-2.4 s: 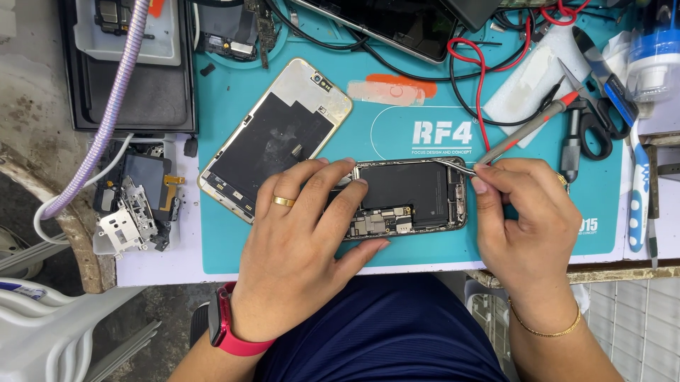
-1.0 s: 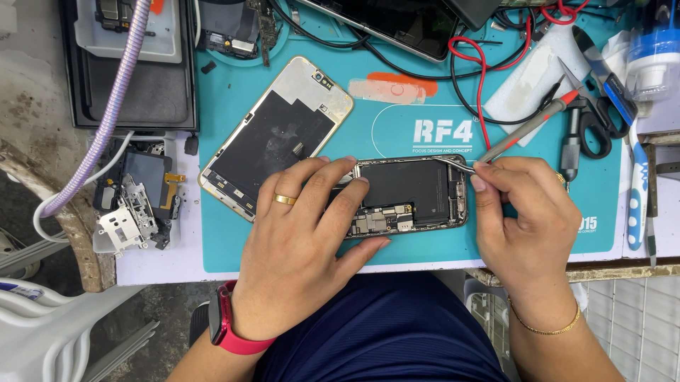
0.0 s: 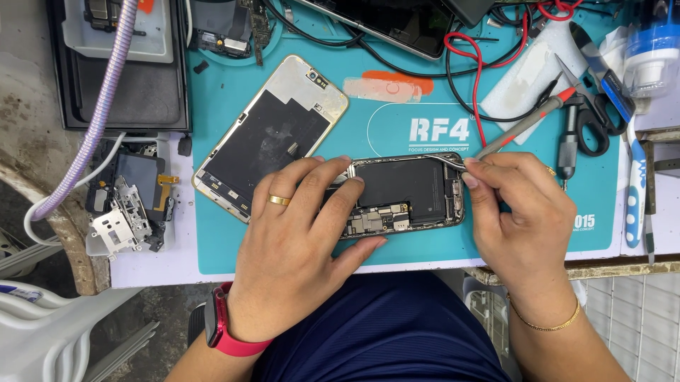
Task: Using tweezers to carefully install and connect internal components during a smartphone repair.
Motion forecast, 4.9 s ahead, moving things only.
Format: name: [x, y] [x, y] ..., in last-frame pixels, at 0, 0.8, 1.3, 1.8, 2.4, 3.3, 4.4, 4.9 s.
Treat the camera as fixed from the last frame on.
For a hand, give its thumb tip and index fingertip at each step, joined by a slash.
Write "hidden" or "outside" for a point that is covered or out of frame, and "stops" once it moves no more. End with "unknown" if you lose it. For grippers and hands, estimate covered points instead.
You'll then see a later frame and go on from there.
curved metal tweezers: [465, 169] [457, 168] [489, 163] [482, 166] [477, 167] [470, 166] [459, 164] [461, 165]
right hand: [472, 169]/[468, 168] [465, 166]/[459, 163] [496, 165]/[493, 161] [486, 169]/[487, 164] [481, 169]/[483, 166] [475, 168]/[474, 164] [462, 165]/[462, 160] [465, 165]/[463, 163]

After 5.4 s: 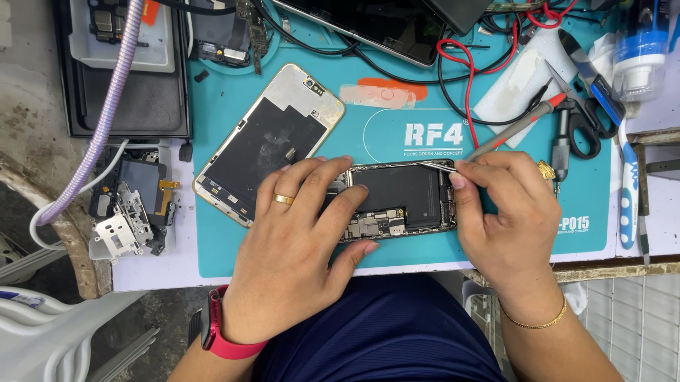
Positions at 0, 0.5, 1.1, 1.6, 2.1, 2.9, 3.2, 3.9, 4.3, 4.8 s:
curved metal tweezers: [456, 170] [465, 170] [464, 171] [463, 170] [465, 170] [461, 170] [474, 168] [464, 176] stops
right hand: [460, 170]/[458, 166] [467, 171]/[469, 169] [467, 172]/[468, 168] [467, 170]/[467, 168] [469, 170]/[469, 168] [464, 169]/[464, 167] [473, 168]/[476, 166] [466, 175]/[470, 173] [466, 175]/[467, 175] [462, 175]/[462, 175]

